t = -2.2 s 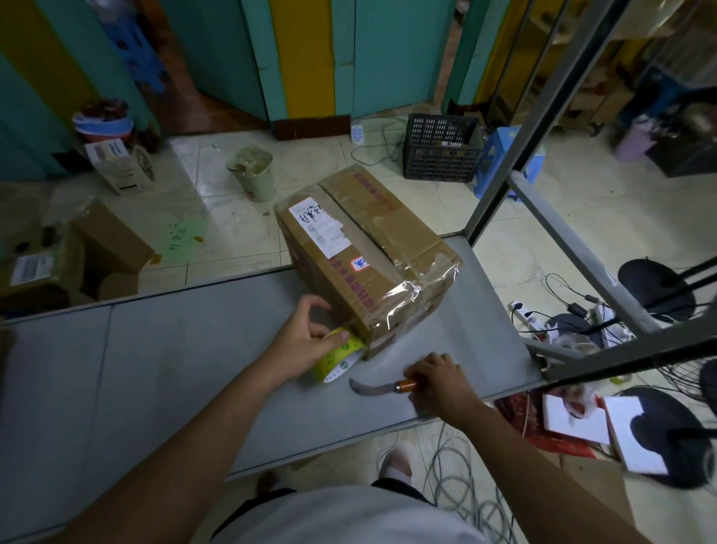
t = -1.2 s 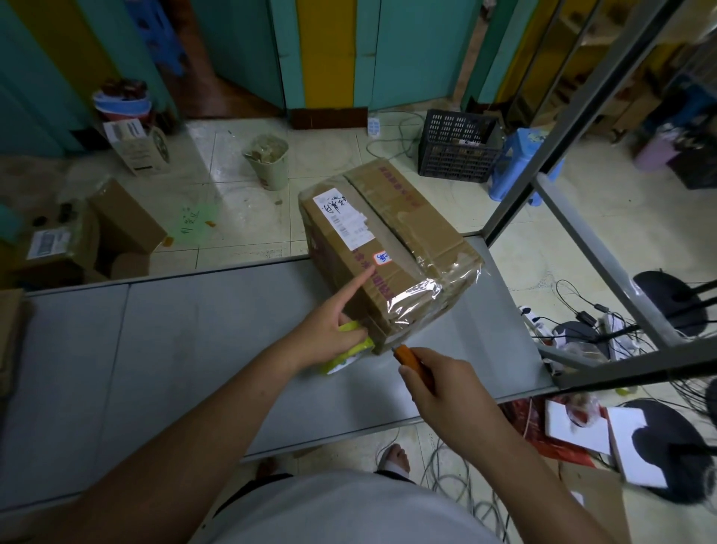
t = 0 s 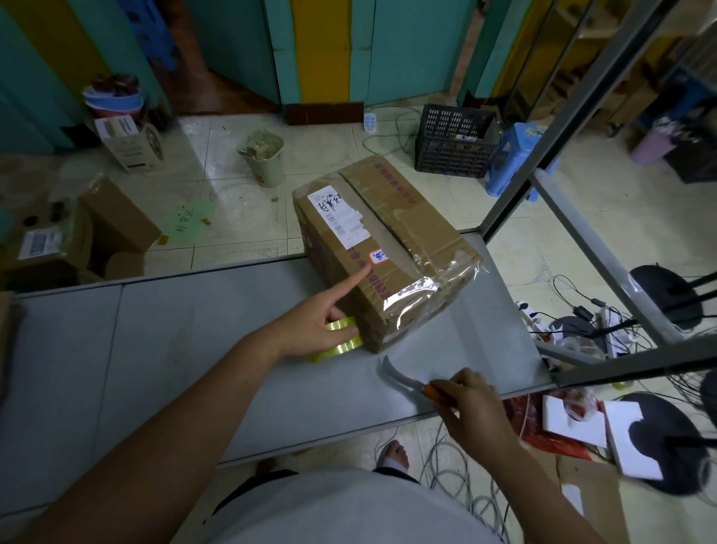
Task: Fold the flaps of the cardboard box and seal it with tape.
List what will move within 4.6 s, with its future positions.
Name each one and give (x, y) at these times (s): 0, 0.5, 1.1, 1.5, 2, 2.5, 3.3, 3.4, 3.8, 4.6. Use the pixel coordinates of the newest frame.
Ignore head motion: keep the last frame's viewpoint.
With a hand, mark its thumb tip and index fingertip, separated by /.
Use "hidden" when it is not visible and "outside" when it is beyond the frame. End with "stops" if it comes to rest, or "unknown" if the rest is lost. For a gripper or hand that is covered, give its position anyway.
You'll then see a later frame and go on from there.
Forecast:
large taped cardboard box with pink print: (384, 245) (384, 245) (384, 245) (383, 248) (368, 241) stops
yellow-green tape roll: (338, 341) (337, 334) (290, 342) (300, 332) (280, 350) stops
left hand: (362, 329)/(367, 261) (356, 340)/(367, 265) (307, 368)/(302, 295) (323, 322)/(320, 303) (340, 286)/(337, 258) (327, 298)/(333, 262) (311, 292)/(302, 289) (311, 291)/(304, 289) (312, 302)/(302, 290) (308, 296)/(315, 266)
right hand: (432, 401)/(428, 387) (397, 310)/(402, 301) (366, 327)/(376, 293) (470, 254)/(462, 237) (412, 282)/(421, 258) (422, 292)/(420, 269) (432, 304)/(435, 299) (431, 304)/(435, 300) (432, 311)/(431, 299) (426, 305)/(426, 274)

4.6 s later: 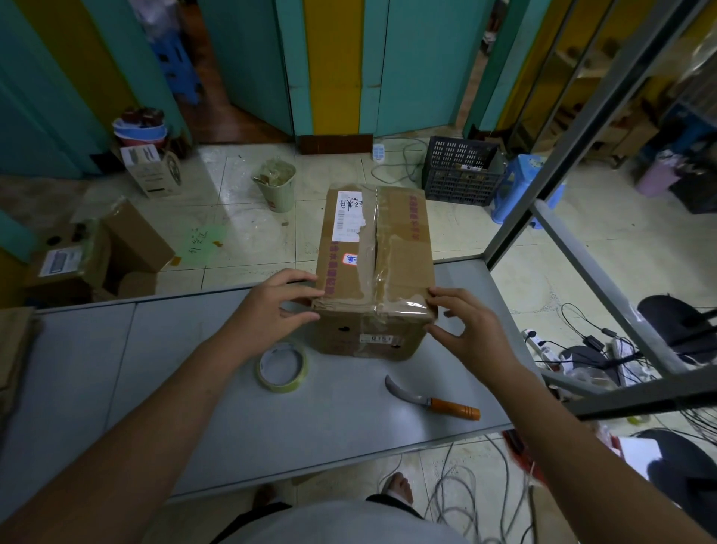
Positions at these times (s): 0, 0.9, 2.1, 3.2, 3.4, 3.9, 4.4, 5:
large taped cardboard box with pink print: (374, 269) (373, 262) (371, 242) (377, 263) (375, 265) (353, 258) (373, 242) (366, 248)
left hand: (313, 318)/(321, 288) (362, 316)/(369, 302) (393, 315)/(370, 254) (345, 260)/(314, 239) (337, 260)/(341, 243) (289, 272)/(296, 255) (321, 227)/(322, 226) (307, 256)/(321, 268)
right hand: (428, 330)/(428, 299) (392, 321)/(387, 302) (376, 262)/(381, 251) (418, 256)/(423, 262) (434, 259)/(417, 269) (419, 274)/(407, 294) (415, 260)/(414, 268) (538, 264)/(515, 265)

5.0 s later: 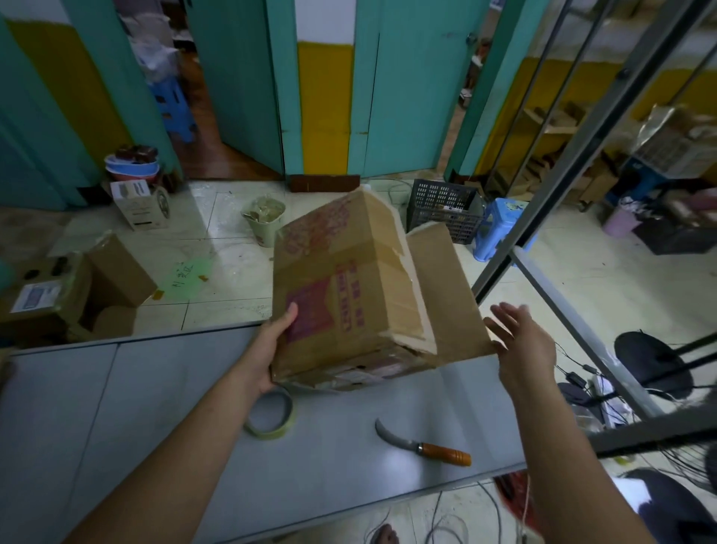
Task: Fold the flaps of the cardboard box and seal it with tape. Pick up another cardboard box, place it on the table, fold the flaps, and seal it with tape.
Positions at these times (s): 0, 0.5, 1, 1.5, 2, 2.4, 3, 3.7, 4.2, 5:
large taped cardboard box with pink print: (358, 294) (391, 301) (464, 310) (489, 328) (509, 331) (504, 333) stops
small cardboard box with black lettering and stripe: outside outside outside outside outside outside outside outside outside (41, 299)
left hand: (302, 301)/(314, 311) (333, 305)/(347, 311) (441, 302)/(429, 304) (495, 349)/(453, 348) (393, 323)/(372, 287) (113, 349)/(79, 324) outside outside outside outside
right hand: (520, 309)/(499, 309) (465, 324)/(443, 325) (519, 336)/(516, 322) (555, 362)/(535, 350) (433, 307)/(442, 282) (140, 320)/(144, 284) outside outside outside (238, 244)/(251, 244)

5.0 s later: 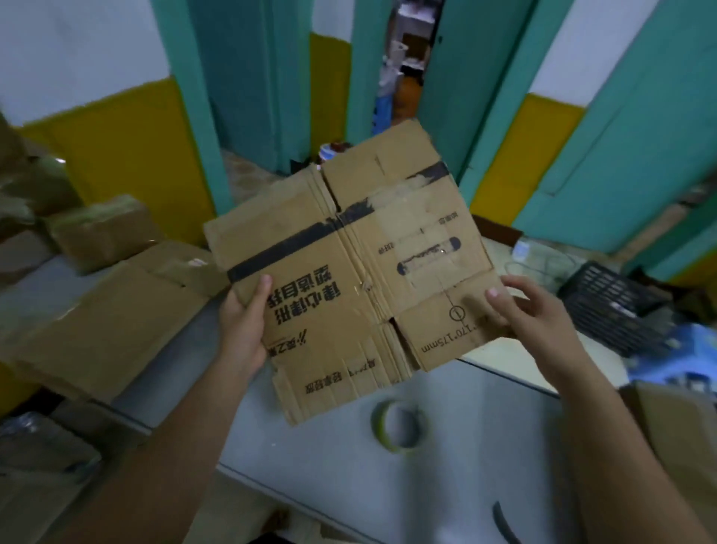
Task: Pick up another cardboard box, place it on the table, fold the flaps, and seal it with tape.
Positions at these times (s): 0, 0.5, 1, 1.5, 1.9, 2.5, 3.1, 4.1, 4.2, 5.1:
small cardboard box with black lettering and stripe: (356, 269) (491, 329) (567, 368) (577, 409) (580, 402) (595, 434) (590, 422) (581, 371) (558, 382) (545, 374)
left hand: (268, 277)/(265, 277) (390, 282)/(380, 279) (488, 345)/(462, 304) (453, 352)/(460, 336) (510, 355)/(476, 327) (508, 386)/(484, 309) (488, 374)/(485, 343) (468, 368)/(460, 354) (455, 390)/(449, 375) (440, 397)/(455, 370)
right hand: (495, 285)/(490, 284) (567, 368)/(563, 341) (635, 385)/(614, 362) (626, 400)/(578, 395) (618, 394)/(588, 377) (587, 418)/(631, 376) (670, 417)/(614, 387) (579, 426)/(604, 417) (561, 446)/(577, 443) (550, 431)/(574, 424)

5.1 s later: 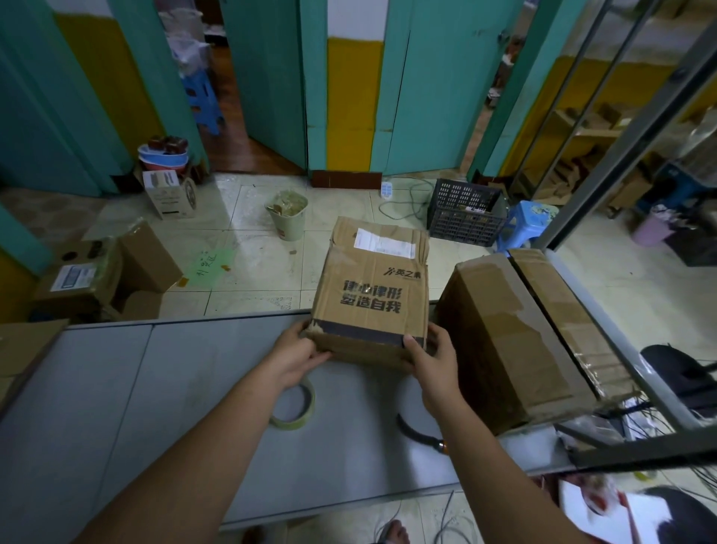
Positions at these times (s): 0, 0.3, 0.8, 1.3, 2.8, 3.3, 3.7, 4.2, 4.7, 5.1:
yellow-green tape roll: (292, 405) (292, 405) (292, 405) (292, 405) (292, 405) (281, 398) (245, 358) (322, 287) (341, 311) (343, 331)
small cardboard box with black lettering and stripe: (371, 294) (370, 302) (384, 327) (381, 326) (374, 339) (372, 339) (368, 338) (373, 360) stops
left hand: (316, 354)/(324, 324) (309, 326)/(321, 329) (320, 294)/(321, 292) (356, 317)/(322, 269) (341, 323)/(350, 306) (304, 420)/(299, 406) (258, 380)/(252, 389) (330, 324)/(331, 325) (345, 344)/(350, 339) (347, 359)/(348, 358)
right hand: (406, 338)/(426, 322) (404, 368)/(421, 339) (439, 371)/(425, 361) (430, 336)/(442, 314) (422, 338)/(411, 313) (410, 335)/(407, 307) (389, 320)/(391, 292) (335, 311)/(349, 268) (370, 309)/(364, 289) (372, 315)/(368, 315)

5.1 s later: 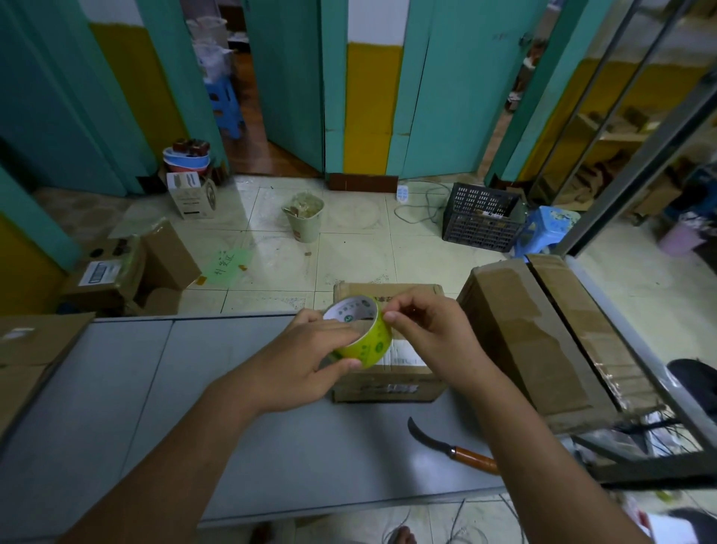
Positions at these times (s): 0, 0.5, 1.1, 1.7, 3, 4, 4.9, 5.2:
yellow-green tape roll: (358, 330) (357, 339) (358, 338) (357, 341) (345, 347) (309, 355) (290, 343) (277, 352)
left hand: (361, 359)/(362, 358) (354, 370)/(356, 367) (361, 355)/(358, 360) (357, 353)/(363, 353) (348, 337)/(343, 346) (327, 334)/(312, 356) (295, 317)/(278, 341) (320, 332)/(272, 345)
right hand: (387, 317)/(383, 316) (385, 317)/(383, 327) (388, 314)/(386, 309) (390, 314)/(390, 301) (391, 320)/(384, 323) (403, 313)/(410, 313) (452, 307)/(444, 310) (490, 292)/(481, 296)

